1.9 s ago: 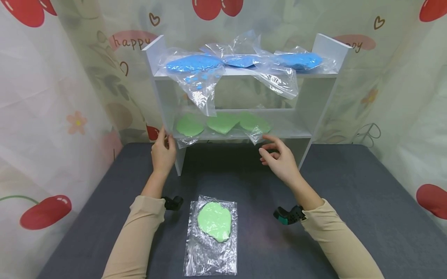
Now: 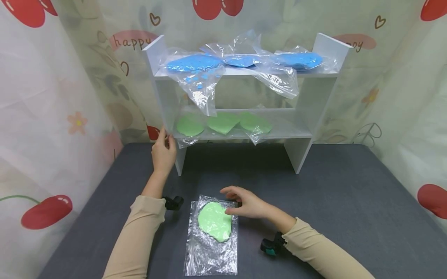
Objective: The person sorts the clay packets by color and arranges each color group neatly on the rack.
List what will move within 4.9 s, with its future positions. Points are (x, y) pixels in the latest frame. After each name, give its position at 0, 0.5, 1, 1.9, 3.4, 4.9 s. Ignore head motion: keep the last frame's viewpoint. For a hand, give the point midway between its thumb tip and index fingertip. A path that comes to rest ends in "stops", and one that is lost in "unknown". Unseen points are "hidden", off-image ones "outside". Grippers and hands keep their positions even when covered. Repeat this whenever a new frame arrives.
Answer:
green clay in clear plastic bag: (213, 229) (213, 229) (213, 229) (212, 230) (218, 226) (230, 201)
right hand: (223, 199) (219, 205) (219, 207) (221, 206) (228, 204) (245, 182)

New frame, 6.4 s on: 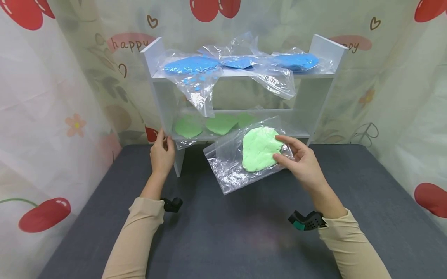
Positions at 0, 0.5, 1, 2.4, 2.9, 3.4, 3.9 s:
green clay in clear plastic bag: (254, 153) (263, 143) (271, 133) (286, 122) (286, 124) (283, 125) (281, 125)
right hand: (273, 147) (282, 140) (289, 134) (294, 129) (295, 129) (291, 133) (290, 133)

